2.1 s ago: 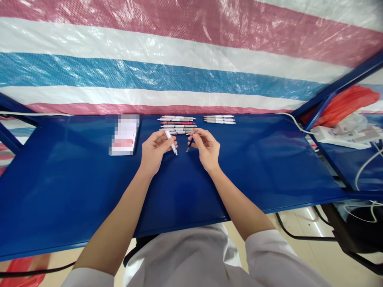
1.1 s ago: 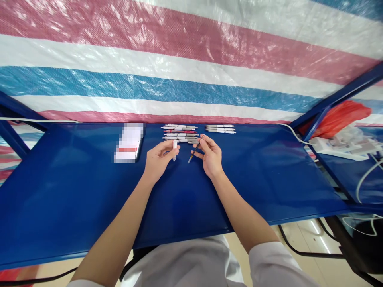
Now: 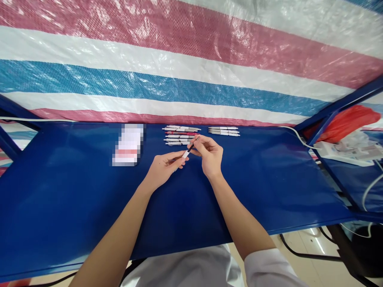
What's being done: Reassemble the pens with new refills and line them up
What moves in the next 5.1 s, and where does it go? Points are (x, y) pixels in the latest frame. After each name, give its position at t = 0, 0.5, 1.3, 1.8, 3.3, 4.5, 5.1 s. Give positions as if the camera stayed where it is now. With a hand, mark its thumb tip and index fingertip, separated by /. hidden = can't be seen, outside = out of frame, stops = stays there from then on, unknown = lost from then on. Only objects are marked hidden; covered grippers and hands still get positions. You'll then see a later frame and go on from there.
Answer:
white pen barrel: (183, 158) (181, 156) (175, 151) (177, 151) (176, 152) (174, 155) (176, 156)
black pen refill: (191, 147) (188, 147) (183, 141) (185, 142) (185, 141) (183, 146) (186, 148)
grey pen grip section: hidden hidden hidden (195, 145) (195, 147) (203, 135) (205, 137)
left hand: (187, 159)/(188, 151) (185, 157)/(187, 150) (179, 151)/(179, 145) (180, 153)/(180, 146) (182, 153)/(180, 147) (178, 156)/(178, 150) (180, 158)/(181, 152)
right hand: (195, 141)/(196, 139) (194, 141)/(194, 138) (194, 141)/(193, 137) (202, 147)/(196, 145) (195, 151)/(188, 146) (205, 132)/(208, 130) (209, 133)/(212, 132)

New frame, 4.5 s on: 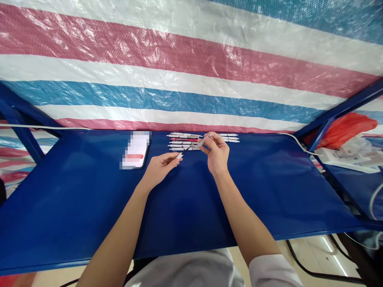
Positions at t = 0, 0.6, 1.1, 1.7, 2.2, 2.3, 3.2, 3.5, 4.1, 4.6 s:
white pen barrel: (177, 159) (179, 160) (183, 160) (192, 156) (193, 162) stops
grey pen grip section: (203, 140) (205, 142) (195, 150) (202, 148) (202, 152) stops
left hand: (181, 160)/(181, 155) (183, 162)/(183, 156) (186, 162)/(187, 157) (195, 157)/(197, 153) (195, 162)/(198, 161) (195, 163)/(198, 160) (195, 164)/(197, 161) (194, 162)/(196, 161) (194, 163)/(196, 157) (195, 164)/(197, 160)
right hand: (205, 138)/(208, 136) (209, 139)/(212, 138) (197, 146)/(200, 144) (205, 143)/(209, 144) (205, 146)/(209, 150) (204, 146)/(209, 149) (203, 146)/(208, 148) (204, 146)/(205, 145) (204, 147)/(207, 147) (205, 147)/(209, 150)

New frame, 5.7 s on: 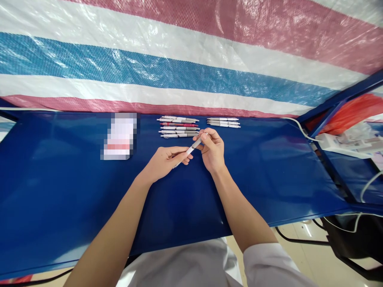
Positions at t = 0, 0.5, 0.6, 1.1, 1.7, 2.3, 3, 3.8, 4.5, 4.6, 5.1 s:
white pen barrel: (185, 155) (186, 151) (186, 151) (185, 159) (185, 161) (185, 150) (187, 151) (187, 152) (184, 158) (186, 153) (183, 162)
left hand: (190, 154)/(193, 152) (190, 153)/(192, 148) (190, 153)/(192, 147) (191, 156)/(194, 154) (191, 156)/(195, 155) (189, 151)/(191, 146) (191, 153)/(193, 148) (190, 153)/(192, 149) (189, 155)/(192, 160) (189, 154)/(192, 156) (190, 157)/(194, 164)

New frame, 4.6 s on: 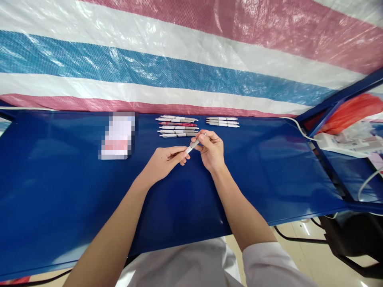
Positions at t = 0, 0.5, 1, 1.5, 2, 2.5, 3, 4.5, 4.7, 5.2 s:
white pen barrel: (185, 153) (182, 162) (186, 151) (186, 145) (180, 134) (185, 138) (202, 133) (212, 140) stops
grey pen grip section: (196, 143) (197, 146) (197, 144) (195, 137) (153, 124) (154, 135) (182, 141) (195, 142) stops
left hand: (188, 154)/(190, 156) (189, 157)/(192, 164) (187, 153)/(192, 151) (187, 149)/(188, 144) (178, 131)/(172, 132) (161, 132)/(164, 133) (176, 146)/(179, 141) (186, 160)/(186, 145) stops
right hand: (199, 135)/(201, 134) (201, 138)/(199, 137) (201, 134)/(201, 136) (203, 130)/(200, 126) (193, 139)/(193, 132) (191, 142)/(192, 135) (216, 125)/(210, 124) (231, 134)/(226, 141) stops

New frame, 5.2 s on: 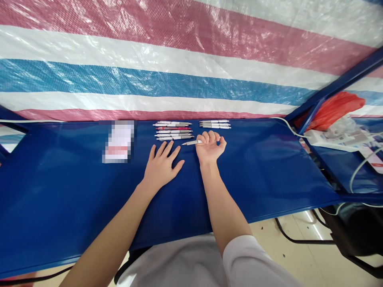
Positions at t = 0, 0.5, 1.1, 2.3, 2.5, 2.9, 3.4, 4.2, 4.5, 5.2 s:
white pen barrel: (205, 141) (206, 142) (206, 143) (208, 144) (207, 145) (207, 145) (200, 142) (221, 135) (222, 130) (219, 127)
grey pen grip section: (190, 143) (192, 143) (190, 145) (190, 148) (190, 148) (188, 148) (184, 146) (203, 136) (207, 132) (206, 129)
left hand: (182, 160)/(180, 147) (182, 160)/(181, 147) (182, 160)/(181, 147) (180, 156)/(178, 144) (186, 155)/(188, 145) (185, 151)/(187, 148) (182, 149)/(185, 148) (185, 155)/(186, 145) stops
right hand: (221, 136)/(217, 142) (224, 135)/(219, 143) (222, 137)/(218, 144) (228, 137)/(218, 146) (227, 137)/(217, 147) (227, 137)/(219, 140) (190, 152)/(182, 147) (210, 137)/(204, 137) (213, 132)/(209, 132) (212, 129)/(208, 130)

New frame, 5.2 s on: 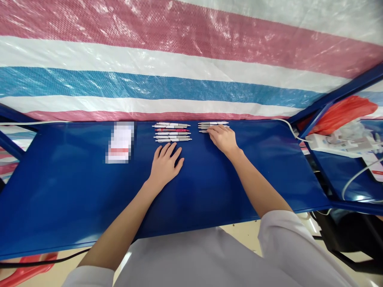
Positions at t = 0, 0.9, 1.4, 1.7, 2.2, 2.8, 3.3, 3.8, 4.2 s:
white pen with grey grip: (173, 140) (173, 140) (173, 140) (173, 140) (174, 140) (176, 143) (178, 145) (179, 152) (184, 142)
left hand: (181, 158)/(183, 149) (180, 159)/(180, 151) (169, 163)/(170, 153) (168, 165)/(168, 154) (171, 147)/(175, 141) (171, 146)/(177, 144) (171, 152)/(176, 148) (176, 159)/(180, 152) (180, 151)/(181, 145)
right hand: (210, 132)/(206, 132) (209, 134)/(203, 132) (183, 157)/(181, 151) (179, 162)/(178, 153) (180, 162)/(177, 153) (181, 161)/(179, 152) (183, 157)/(183, 148) (186, 143)/(187, 140) (192, 131)/(195, 133)

